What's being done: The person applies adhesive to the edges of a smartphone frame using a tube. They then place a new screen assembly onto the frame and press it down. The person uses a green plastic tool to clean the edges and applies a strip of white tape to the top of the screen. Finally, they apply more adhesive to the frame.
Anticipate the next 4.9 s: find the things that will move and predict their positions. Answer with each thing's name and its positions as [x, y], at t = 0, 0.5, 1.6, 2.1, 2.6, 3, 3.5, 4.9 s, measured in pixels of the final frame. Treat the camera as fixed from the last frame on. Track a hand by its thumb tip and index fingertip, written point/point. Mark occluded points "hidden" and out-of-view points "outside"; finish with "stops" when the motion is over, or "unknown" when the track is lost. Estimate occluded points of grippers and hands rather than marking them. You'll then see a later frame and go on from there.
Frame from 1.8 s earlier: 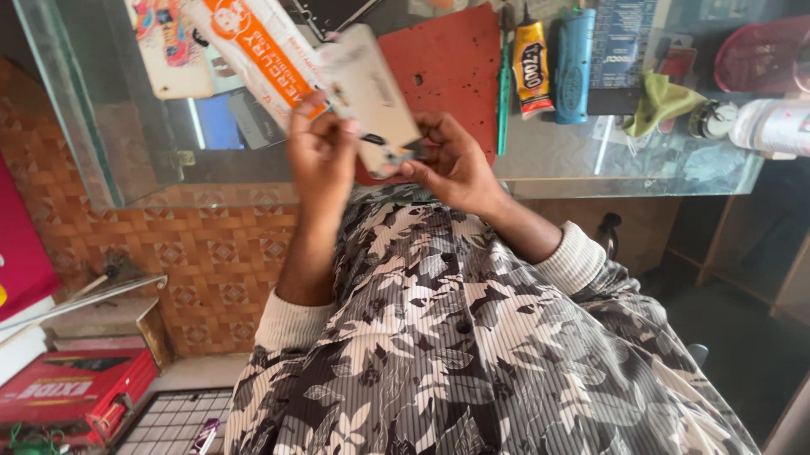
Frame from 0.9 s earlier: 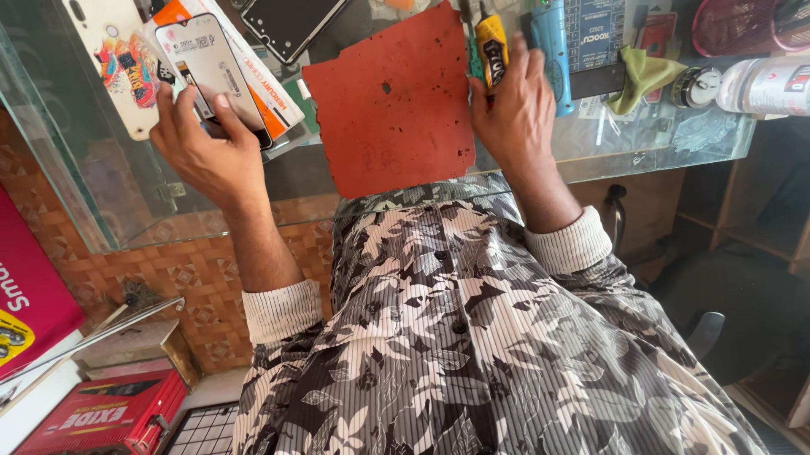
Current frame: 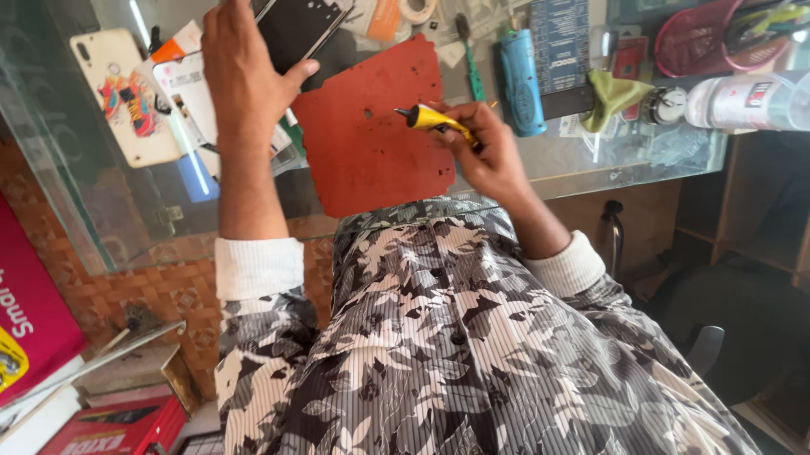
yellow adhesive tube: [438, 121] [469, 98] [397, 148] [400, 131] [382, 136] [350, 135] [325, 135] [325, 135]
black smartphone frame: [304, 28] [298, 57] [364, 152] [347, 153] [332, 159] [335, 159] [350, 160] [371, 170]
left hand: [306, 64]/outside [307, 107]/[251, 47] [312, 151]/[300, 142] [332, 134]/[315, 109] [320, 126]/[304, 102] [328, 127]/[317, 99] [330, 139]/[326, 109] [338, 166]/[346, 153]
right hand: [454, 126]/[455, 112] [478, 105]/[475, 90] [419, 152]/[414, 141] [439, 134]/[431, 110] [414, 128]/[406, 113] [401, 158]/[387, 112] [378, 134]/[373, 122] [382, 160]/[384, 151]

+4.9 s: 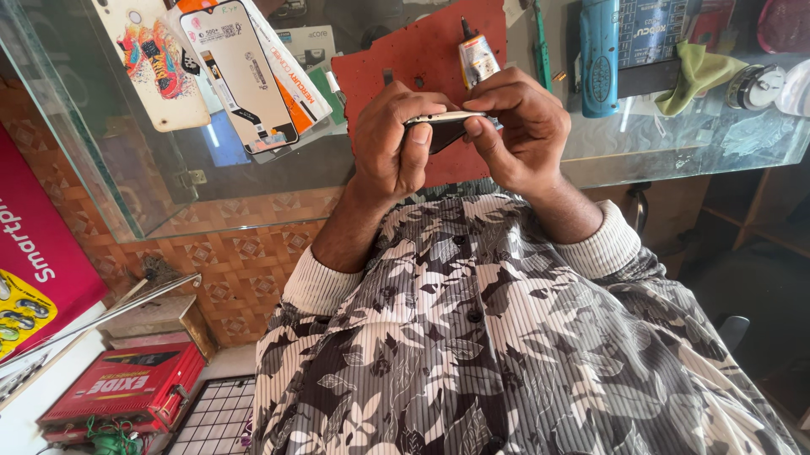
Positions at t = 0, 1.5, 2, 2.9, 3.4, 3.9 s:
black smartphone frame: [448, 128] [461, 134] [458, 133] [468, 121] [468, 107] [406, 121]
left hand: [428, 119]/[437, 104] [441, 159]/[433, 135] [427, 196]/[380, 124] [437, 171]/[425, 136] [388, 180]/[386, 139] [414, 111]/[388, 65]
right hand: [472, 115]/[474, 105] [478, 132]/[504, 102] [512, 111]/[523, 88] [532, 61]/[505, 70] [515, 55]/[510, 48] [434, 104]/[435, 35]

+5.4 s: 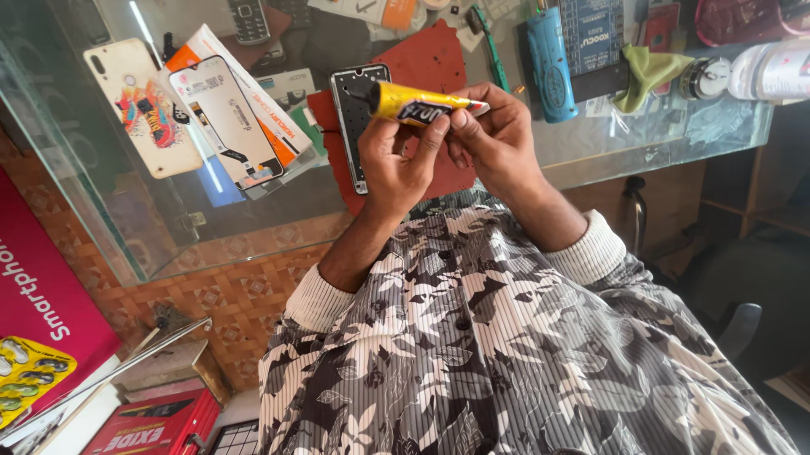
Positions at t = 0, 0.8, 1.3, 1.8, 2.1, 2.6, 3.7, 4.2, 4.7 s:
yellow adhesive tube: [418, 104] [459, 91] [451, 81] [430, 76] [400, 71] [392, 62] stops
black smartphone frame: [357, 126] [371, 128] [369, 135] [373, 135] [371, 135] [373, 133] stops
left hand: [444, 125]/[435, 112] [407, 120]/[364, 108] [377, 106]/[334, 80] [366, 102]/[346, 71] [366, 103]/[348, 70] [369, 104]/[352, 70] stops
right hand: [459, 111]/[453, 104] [478, 94]/[464, 69] [455, 86]/[461, 75] [432, 88]/[432, 66] [416, 87]/[417, 71] [415, 80]/[411, 68] [422, 79]/[415, 69] stops

